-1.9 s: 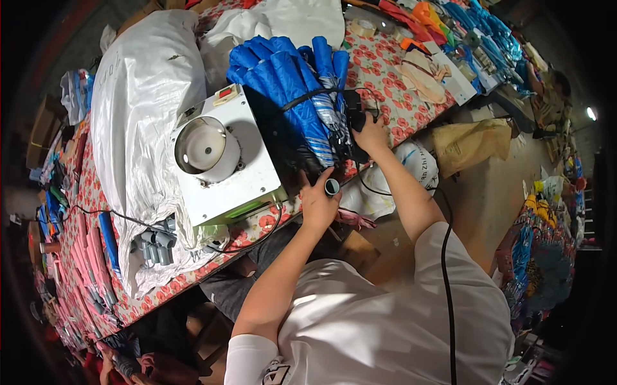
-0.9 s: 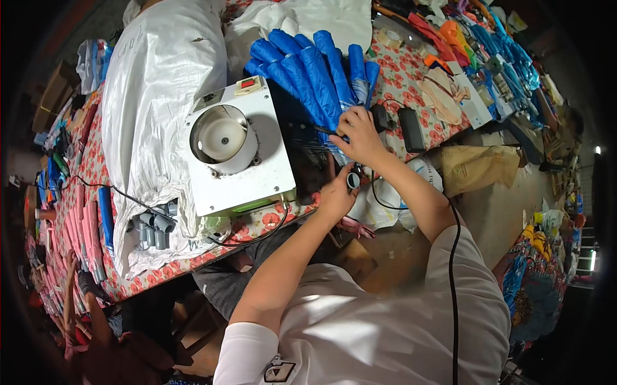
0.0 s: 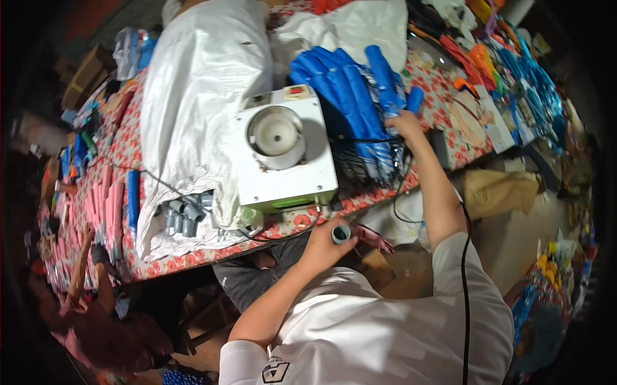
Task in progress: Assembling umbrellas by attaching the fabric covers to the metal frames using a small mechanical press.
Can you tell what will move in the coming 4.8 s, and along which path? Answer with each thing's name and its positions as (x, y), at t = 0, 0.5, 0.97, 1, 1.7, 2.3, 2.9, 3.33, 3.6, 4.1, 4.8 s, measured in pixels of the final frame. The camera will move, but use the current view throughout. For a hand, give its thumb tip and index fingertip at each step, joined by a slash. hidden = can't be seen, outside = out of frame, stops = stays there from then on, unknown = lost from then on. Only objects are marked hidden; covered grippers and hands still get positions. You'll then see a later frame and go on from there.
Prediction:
blue folding umbrella: (384, 87) (447, 126) (237, 128) (249, 128) (314, 293) (278, 163) (309, 111) hidden outside (294, 60) (217, 188)
gray plastic umbrella handle: (340, 234) (276, 275) (277, 290) (271, 292) (247, 274) (246, 265) (254, 258) (222, 166) (258, 136) (273, 321) (247, 279)
left hand: (350, 240)/(347, 230) (298, 268)/(279, 268) (282, 289)/(271, 289) (279, 289)/(268, 288) (260, 270)/(243, 266) (256, 261)/(244, 262) (271, 258)/(255, 255) (329, 286)/(308, 257) (305, 273)/(287, 246) (281, 301)/(301, 291) (268, 286)/(262, 277)
right hand: (387, 123)/(391, 120) (376, 152)/(361, 157) (253, 182)/(238, 188) (266, 159)/(243, 174) (235, 324)/(247, 309) (223, 264)/(226, 260) (269, 237)/(241, 240) unknown

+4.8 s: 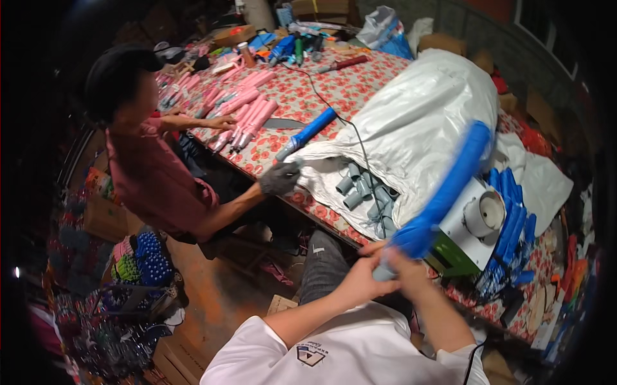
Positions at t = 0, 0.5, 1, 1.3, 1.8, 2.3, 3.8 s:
blue folding umbrella: (439, 202) (302, 136) stops
blue folding umbrella: hidden hidden hidden (527, 244) (568, 264) (500, 300) (548, 223)
gray plastic umbrella handle: (385, 270) (281, 163) (274, 161) stops
gray plastic umbrella handle: hidden hidden (343, 183) (353, 211) (411, 258) (417, 276) (410, 263)
left hand: (392, 288)/(391, 279) (288, 163)/(278, 156) (332, 188)/(327, 177) (328, 213)/(329, 198) (377, 277)/(377, 263) (403, 290)/(401, 283) (408, 277)/(403, 264)
right hand: (402, 243)/(387, 241) (378, 308)/(380, 299) (500, 269)/(502, 270) (502, 257)/(505, 261) (561, 257)/(556, 255) (406, 283)/(406, 269) (514, 234)/(488, 239)

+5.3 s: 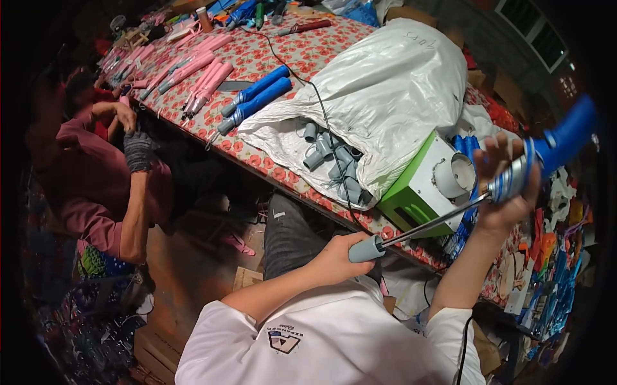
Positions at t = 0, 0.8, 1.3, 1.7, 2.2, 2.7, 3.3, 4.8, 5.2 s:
blue folding umbrella: (535, 162) (241, 74) stops
blue folding umbrella: hidden (476, 193) (473, 192) (514, 226) (499, 234) (520, 224) (508, 243) (534, 211) (586, 217)
gray plastic umbrella handle: (365, 250) (222, 98) stops
gray plastic umbrella handle: hidden (300, 159) (289, 164) (291, 197) (376, 254) (353, 232) (357, 236) (386, 231) (465, 188)
left hand: (371, 263)/(374, 246) (295, 163)/(289, 154) (282, 160)/(284, 153) (295, 190)/(297, 184) (387, 262)/(386, 247) (368, 238)/(364, 226) (372, 241)/(371, 228) (398, 239)/(394, 222) (408, 308)/(425, 280)
right hand: (526, 164)/(497, 143) (448, 255)/(446, 263) (460, 208)/(466, 214) (511, 221)/(511, 226) (472, 244)/(471, 215) (511, 239)/(476, 232) (473, 238)/(444, 250) (518, 210)/(477, 213) (588, 223)/(558, 225)

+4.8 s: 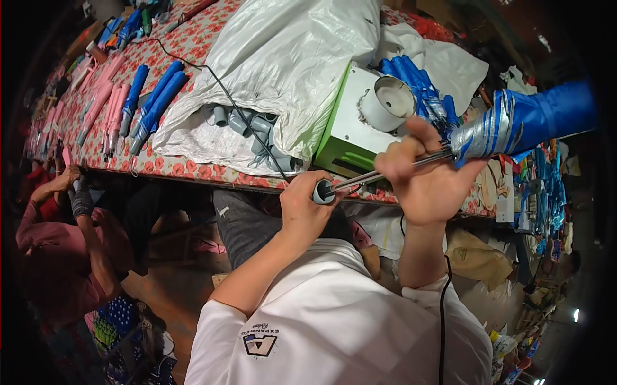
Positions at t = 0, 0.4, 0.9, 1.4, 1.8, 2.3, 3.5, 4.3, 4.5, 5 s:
blue folding umbrella: (506, 127) (581, 130) (526, 17) (471, 70) (253, 105) (171, 99) hidden hidden hidden hidden
blue folding umbrella: hidden hidden hidden hidden hidden hidden (404, 109) (454, 141) (480, 141) (445, 183)
gray plastic umbrella handle: (324, 193) (398, 116) (412, 96) (305, 223) (256, 206) (152, 139) hidden hidden hidden hidden
gray plastic umbrella handle: hidden hidden hidden hidden hidden hidden (230, 199) (251, 215) (254, 210) (318, 239)
left hand: (341, 195)/(330, 179) (381, 270)/(388, 234) (335, 213)/(334, 192) (320, 233)/(316, 206) (279, 216)/(273, 205) (178, 135)/(168, 126) (251, 207)/(251, 196) (271, 223)/(271, 210) (278, 220)/(278, 207) (350, 236)/(342, 227)
right hand: (480, 128)/(422, 146) (579, 133)/(542, 138) (480, 26)/(488, 47) (468, 77)/(412, 73) (259, 190)/(252, 184) (333, 216)/(330, 212) (411, 135)/(414, 143) (447, 136)/(445, 145) (484, 133)/(473, 136) (431, 205)/(407, 175)

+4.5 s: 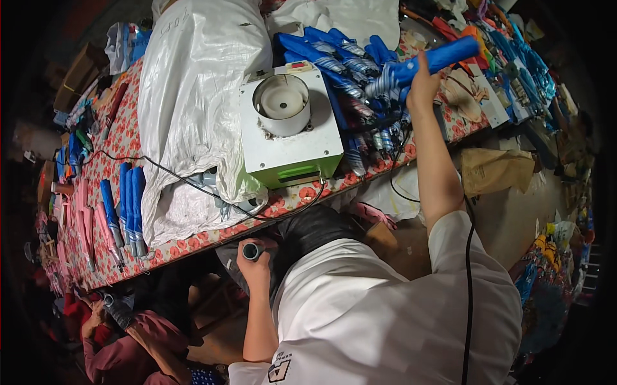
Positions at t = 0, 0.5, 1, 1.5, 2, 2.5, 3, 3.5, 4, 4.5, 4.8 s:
blue folding umbrella: (422, 66) (401, 138) (407, 51) (455, 146) (381, 67) outside outside (324, 4) (204, 157) (124, 203) hidden
gray plastic umbrella handle: (251, 251) (305, 258) (270, 257) (268, 245) (268, 231) (246, 168) (279, 98) (272, 245) (245, 252) (136, 244) hidden
left hand: (267, 255)/(260, 245) (321, 250)/(306, 249) (287, 244)/(269, 246) (277, 244)/(263, 244) (271, 235)/(258, 237) (344, 253)/(312, 220) (309, 247)/(293, 225) (282, 246)/(266, 231) (252, 262)/(244, 255) (167, 228)/(155, 227) (226, 205)/(214, 206)
right hand: (421, 56)/(413, 66) (358, 205)/(327, 177) (354, 120)/(318, 168) (298, 267)/(310, 273) (264, 220)/(268, 202) unknown

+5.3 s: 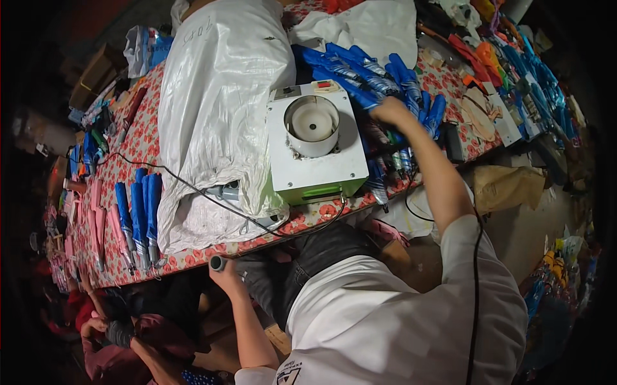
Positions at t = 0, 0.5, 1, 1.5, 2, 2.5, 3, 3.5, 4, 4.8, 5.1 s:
blue folding umbrella: (352, 91) (414, 103) (400, 103) (463, 199) (370, 70) (554, 72) outside (411, 11) (233, 167) (150, 211) (150, 211)
gray plastic umbrella handle: (217, 264) (304, 259) (279, 274) (282, 264) (280, 250) (226, 220) (306, 114) (304, 316) (271, 275) (152, 254) (152, 254)
left hand: (230, 261)/(226, 259) (324, 252)/(307, 250) (294, 262)/(280, 268) (291, 258)/(277, 259) (293, 246)/(280, 247) (368, 284)/(366, 263) (317, 262)/(314, 252) (320, 289)/(335, 277) (291, 278)/(282, 268) (233, 202)/(232, 192) (230, 201)/(229, 190)
right hand: (382, 117)/(385, 117) (359, 186)/(352, 176) (364, 165)/(316, 211) (307, 291)/(315, 290) (271, 262)/(283, 224) unknown

